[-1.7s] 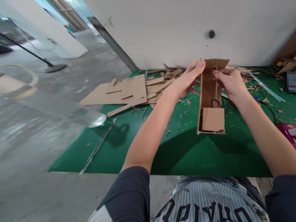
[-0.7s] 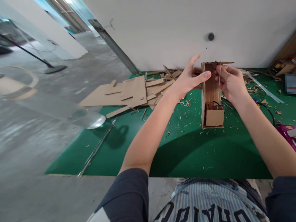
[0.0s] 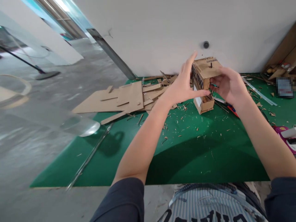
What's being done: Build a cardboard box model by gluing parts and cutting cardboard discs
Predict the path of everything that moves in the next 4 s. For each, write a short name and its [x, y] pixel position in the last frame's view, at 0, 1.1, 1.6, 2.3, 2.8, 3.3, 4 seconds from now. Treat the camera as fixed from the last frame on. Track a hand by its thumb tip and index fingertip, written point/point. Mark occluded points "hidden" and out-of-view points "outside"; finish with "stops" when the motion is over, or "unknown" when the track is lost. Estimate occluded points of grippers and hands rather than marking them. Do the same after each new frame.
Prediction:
black cord: [211, 65] [188, 41] [183, 72] [164, 72] [149, 61] [161, 58] [196, 64]
left hand: [211, 94]/[202, 54] outside [139, 78]/[138, 76] [110, 64]/[121, 79] [95, 36]/[115, 60] [109, 25]/[151, 56] [194, 76]/[186, 52]
right hand: [219, 65]/[211, 70] [217, 64]/[217, 70] [216, 62]/[216, 71] [215, 62]/[216, 70] [214, 58]/[215, 69] [213, 60]/[213, 74] [203, 80]/[208, 78]

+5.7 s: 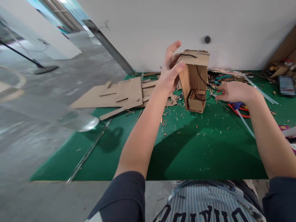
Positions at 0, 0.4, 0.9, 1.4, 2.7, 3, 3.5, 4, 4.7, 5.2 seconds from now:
tall open cardboard box model: [195, 81] [201, 88] [185, 71] [191, 72] [193, 79] [193, 81] [192, 80] [191, 82] [186, 84] [181, 83]
black cord: [201, 76] [209, 88] [211, 104] [210, 105] [204, 87] [196, 95] [196, 103] [203, 96] [242, 79] [230, 93]
left hand: [182, 65]/[180, 44] [192, 72]/[193, 48] [176, 53]/[161, 36] [176, 56]/[166, 32] [179, 59]/[181, 36] [182, 64]/[181, 39] [184, 62]/[179, 41] [183, 68]/[181, 42] [180, 65]/[179, 47] [171, 57]/[169, 45]
right hand: [216, 98]/[219, 94] [200, 74]/[197, 72] [225, 108]/[227, 105] [207, 93]/[201, 92] [216, 68]/[211, 74] [224, 59]/[225, 72] [197, 93]/[197, 84] [210, 78]/[208, 79] outside/[284, 42] unknown

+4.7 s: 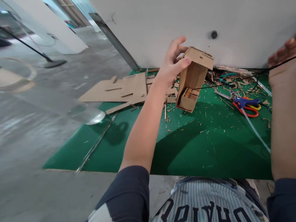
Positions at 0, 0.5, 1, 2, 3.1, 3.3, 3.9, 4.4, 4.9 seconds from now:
tall open cardboard box model: [193, 80] [187, 79] [200, 89] [202, 91] [204, 93] [203, 93] [204, 93] [203, 93] [205, 95]
black cord: [250, 76] [237, 90] [223, 106] [223, 108] [224, 109] stops
left hand: [187, 60]/[187, 40] [179, 51]/[176, 39] [195, 56]/[199, 57] [197, 53]/[196, 62] [198, 56]/[205, 64] [197, 57]/[206, 66] [196, 57]/[207, 67] [196, 57]/[206, 68] [199, 59]/[209, 64]

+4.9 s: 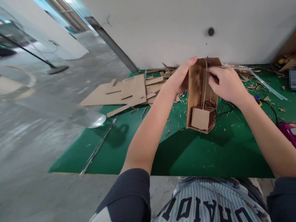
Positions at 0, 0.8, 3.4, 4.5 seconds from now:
tall open cardboard box model: [203, 94] [205, 85] hidden [202, 82]
black cord: [223, 109] [224, 106] [198, 63] [202, 71]

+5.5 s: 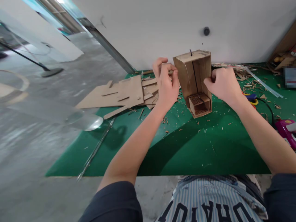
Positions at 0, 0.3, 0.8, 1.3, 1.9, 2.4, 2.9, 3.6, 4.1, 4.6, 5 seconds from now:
tall open cardboard box model: [195, 83] [194, 83] [194, 84] [195, 84] [199, 82] [201, 81] [204, 79] stops
black cord: [194, 72] [192, 74] [191, 75] [192, 75] [198, 71] [202, 69] [204, 67] [205, 67] stops
left hand: [176, 72]/[177, 72] [188, 77]/[189, 67] [191, 74]/[192, 68] [188, 69]/[189, 72] [170, 69]/[170, 73] [183, 95]/[180, 98] [186, 95]/[188, 96] [187, 92]/[186, 93] [187, 93]/[187, 94] [189, 92]/[191, 93] [192, 94]/[194, 94]
right hand: [208, 79]/[210, 84] [207, 80]/[208, 86] [206, 82]/[206, 86] [207, 81]/[209, 85] [209, 79]/[211, 82] [210, 75]/[215, 82] [214, 74]/[218, 81] [213, 75]/[217, 82] [215, 75]/[217, 82] stops

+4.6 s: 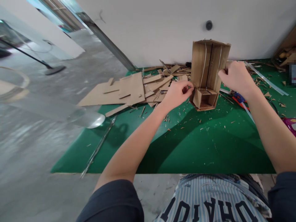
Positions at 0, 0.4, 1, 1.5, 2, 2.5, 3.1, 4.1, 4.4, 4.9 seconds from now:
tall open cardboard box model: [209, 75] [209, 76] [208, 76] [213, 73] [215, 73] [212, 72] [207, 74] [198, 82] [199, 82] [195, 75]
black cord: [210, 62] [210, 63] [209, 63] [216, 63] [218, 63] [215, 62] [207, 62] [193, 60] [194, 60] [184, 55]
left hand: [191, 89]/[193, 91] [194, 92]/[196, 92] [192, 94]/[194, 94] [182, 98]/[184, 100] [166, 101]/[163, 102] [173, 91]/[182, 85] [196, 85]/[197, 79] unknown
right hand: [220, 72]/[221, 79] [220, 72]/[221, 78] [219, 72]/[221, 78] [223, 71]/[224, 78] [228, 74]/[227, 79] [224, 72]/[225, 78] [215, 70]/[218, 80] [213, 80]/[212, 85] [212, 80]/[212, 85] [248, 83]/[240, 84]

